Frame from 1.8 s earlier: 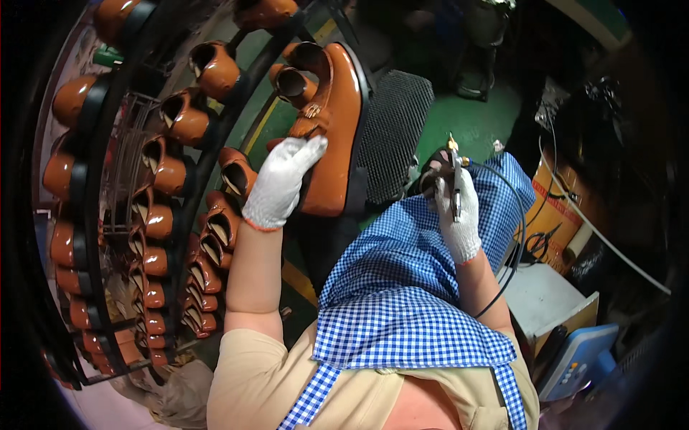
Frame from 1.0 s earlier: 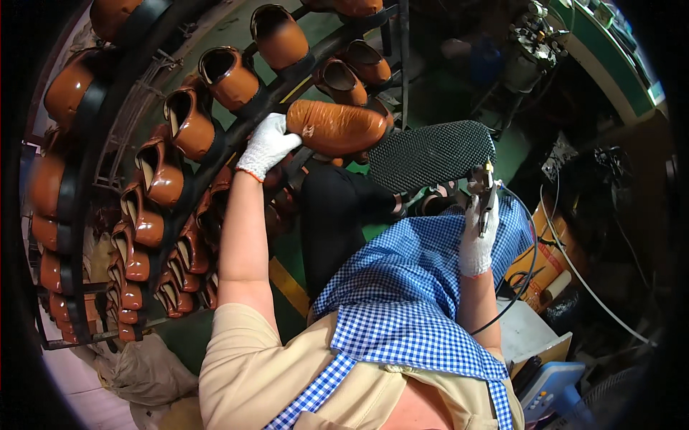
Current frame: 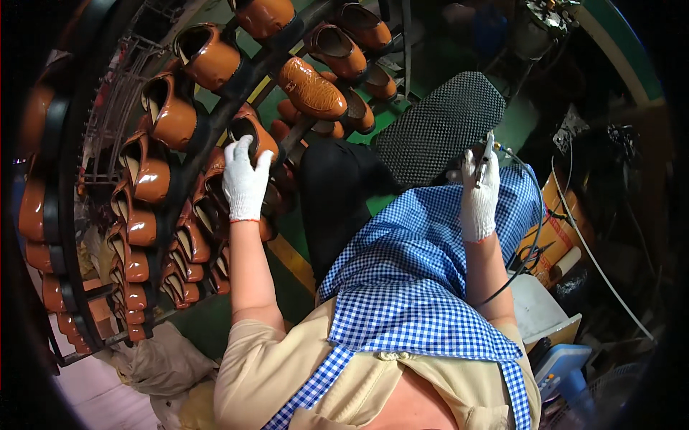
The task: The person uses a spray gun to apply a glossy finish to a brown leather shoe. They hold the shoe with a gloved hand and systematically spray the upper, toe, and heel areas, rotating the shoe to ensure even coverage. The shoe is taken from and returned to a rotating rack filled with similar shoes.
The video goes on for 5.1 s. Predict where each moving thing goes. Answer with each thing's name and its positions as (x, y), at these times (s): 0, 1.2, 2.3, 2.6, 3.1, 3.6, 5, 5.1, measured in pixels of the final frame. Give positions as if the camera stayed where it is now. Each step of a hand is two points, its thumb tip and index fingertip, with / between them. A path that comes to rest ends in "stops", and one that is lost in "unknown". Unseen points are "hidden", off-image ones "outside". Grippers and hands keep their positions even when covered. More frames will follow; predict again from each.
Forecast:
metal spray gun: (484, 161) (466, 181) (481, 223) (474, 215) (488, 188) (465, 203) (485, 179) (494, 178)
brown leather loafer: (254, 134) (493, 142) (501, 155) (512, 159) (478, 150) (460, 145) hidden hidden
left hand: (264, 150)/(249, 138) (336, 114)/(329, 105) (340, 117)/(321, 103) (346, 119)/(326, 102) (313, 119)/(305, 107) (304, 120)/(295, 113) (268, 142)/(248, 128) (272, 142)/(253, 130)
right hand: (463, 155)/(467, 148) (455, 176)/(457, 168) (470, 226)/(468, 211) (461, 209)/(454, 196) (467, 190)/(474, 173) (429, 228)/(443, 188) (465, 185)/(481, 174) (474, 183)/(488, 177)

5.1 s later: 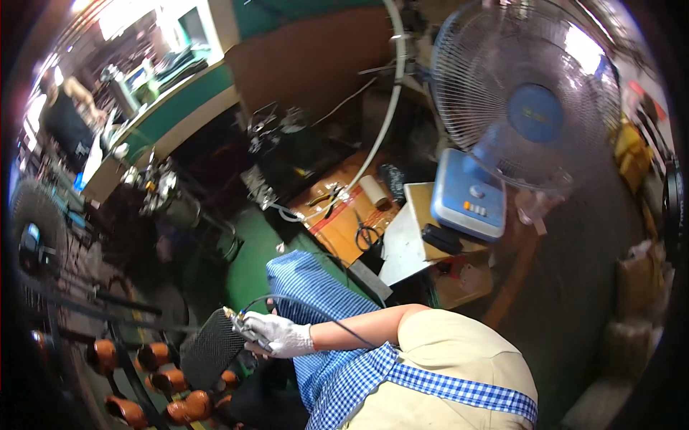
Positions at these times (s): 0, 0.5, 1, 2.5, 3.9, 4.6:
metal spray gun: (248, 330) (240, 346) (236, 339) (260, 348) (267, 363) (293, 358)
left hand: outside outside (240, 390)/(213, 383) (259, 399)/(247, 399) (249, 423)/(238, 413) (242, 398)/(238, 383)
right hand: (250, 347)/(245, 336) (243, 363)/(244, 350) (239, 355)/(237, 344) (270, 354)/(264, 347) (265, 377)/(267, 371) (289, 373)/(292, 367)

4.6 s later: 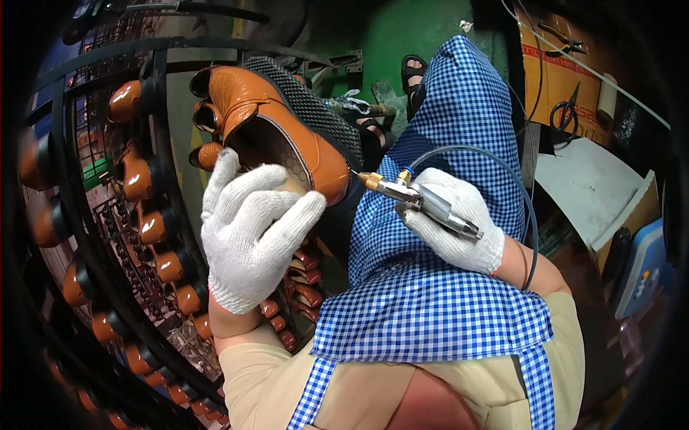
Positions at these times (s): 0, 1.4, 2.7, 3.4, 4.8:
metal spray gun: (422, 201) (361, 126) (441, 181) (355, 90) (364, 130)
brown leather loafer: (274, 134) (266, 115) (256, 110) (262, 123) (257, 114)
black mesh turntable platform: (312, 107) (309, 64) hidden (310, 115) (302, 109)
left hand: (302, 217)/(313, 202) (211, 123)/(195, 95) (337, 150)/(347, 106) (283, 30)/(244, 39) (280, 181)/(266, 165)
right hand: (398, 219)/(408, 209) (344, 140)/(344, 124) (420, 194)/(428, 181) (333, 104)/(337, 91) (360, 142)/(361, 134)

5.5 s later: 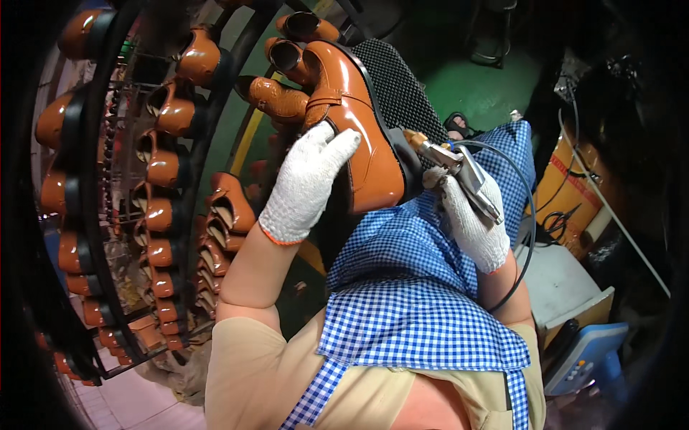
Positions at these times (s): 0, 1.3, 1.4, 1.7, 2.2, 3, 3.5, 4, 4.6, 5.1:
metal spray gun: (461, 172) (458, 182) (458, 182) (453, 184) (486, 168) (494, 157) (474, 161) (480, 159) (461, 111) (446, 111)
brown leather loafer: (347, 124) (372, 105) (372, 104) (372, 106) (373, 114) (334, 199) (331, 210) (348, 188) (394, 164) (411, 175)
left hand: (348, 131)/(359, 126) (380, 127)/(378, 122) (380, 127)/(377, 122) (381, 126)/(378, 123) (339, 72)/(375, 83) (335, 256)/(328, 230) (349, 265)/(330, 241) (354, 248)/(342, 216) (376, 226)/(392, 200) (414, 177)/(393, 167)
right hand: (433, 183)/(425, 169) (435, 186)/(430, 177) (434, 186)/(429, 177) (426, 191)/(426, 179) (468, 167)/(466, 152) (476, 160)/(464, 132) (450, 171)/(445, 138) (457, 164)/(446, 133) (449, 114)/(428, 96) (422, 110)/(411, 109)

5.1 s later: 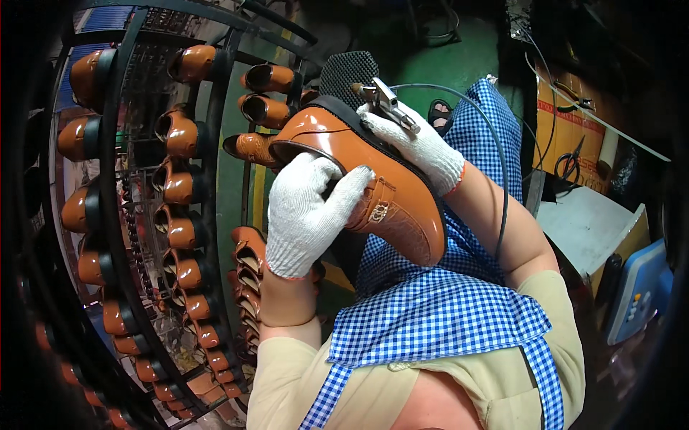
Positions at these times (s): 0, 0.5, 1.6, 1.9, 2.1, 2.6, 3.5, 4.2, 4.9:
metal spray gun: (388, 105) (396, 112) (430, 155) (419, 132) (402, 119) (387, 119) (400, 168) (447, 144) (455, 124)
brown leather loafer: (366, 177) (362, 177) (329, 164) (331, 164) (332, 163) (330, 161) (329, 161) (338, 168) (236, 195)
left hand: (367, 178)/(350, 176) (356, 160)/(345, 179) (327, 132)/(313, 145) (327, 131)/(315, 144) (326, 134)/(317, 144) (331, 135)/(316, 147) (328, 133)/(317, 144) (309, 130)/(320, 130) (269, 232)/(263, 242)
right hand: (362, 115)/(358, 118) (370, 124)/(371, 114) (418, 163)/(417, 159) (401, 144)/(399, 137) (379, 132)/(382, 126) (369, 129)/(372, 122) (389, 182)/(395, 171) (429, 153)/(431, 146) (439, 136)/(431, 122)

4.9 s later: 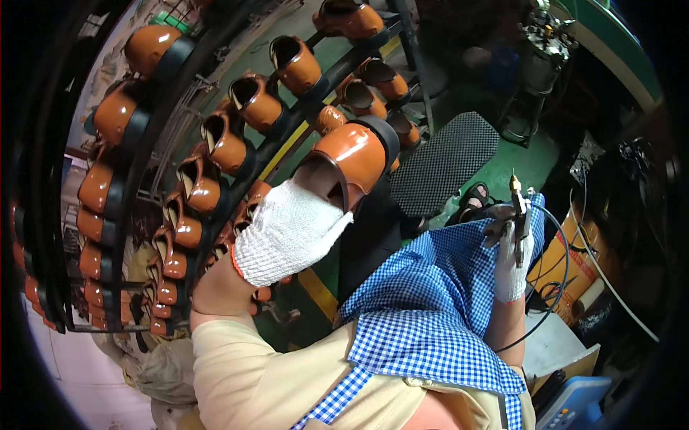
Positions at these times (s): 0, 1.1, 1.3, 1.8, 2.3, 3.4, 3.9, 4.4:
metal spray gun: (519, 218) (526, 225) (522, 225) (526, 225) (520, 210) (497, 194) (494, 207) (451, 211)
brown leather loafer: (350, 161) (307, 175) (303, 171) (308, 167) (312, 161) stops
brown leather loafer: (256, 197) (256, 197) (256, 197) (256, 197) (256, 197) (323, 213) (453, 152) (444, 155)
left hand: (349, 213)/(330, 217) (293, 203)/(295, 192) (286, 183)/(288, 176) (283, 159)/(291, 149) (306, 180)/(299, 170) (332, 297)/(313, 282) (424, 224)/(424, 208) (403, 225)/(415, 207)
right hand: (506, 220)/(501, 206) (515, 225)/(510, 216) (508, 228)/(507, 217) (510, 229)/(513, 216) (505, 214)/(516, 189) (469, 198)/(484, 182) (476, 213)/(484, 201) (445, 224)/(454, 219)

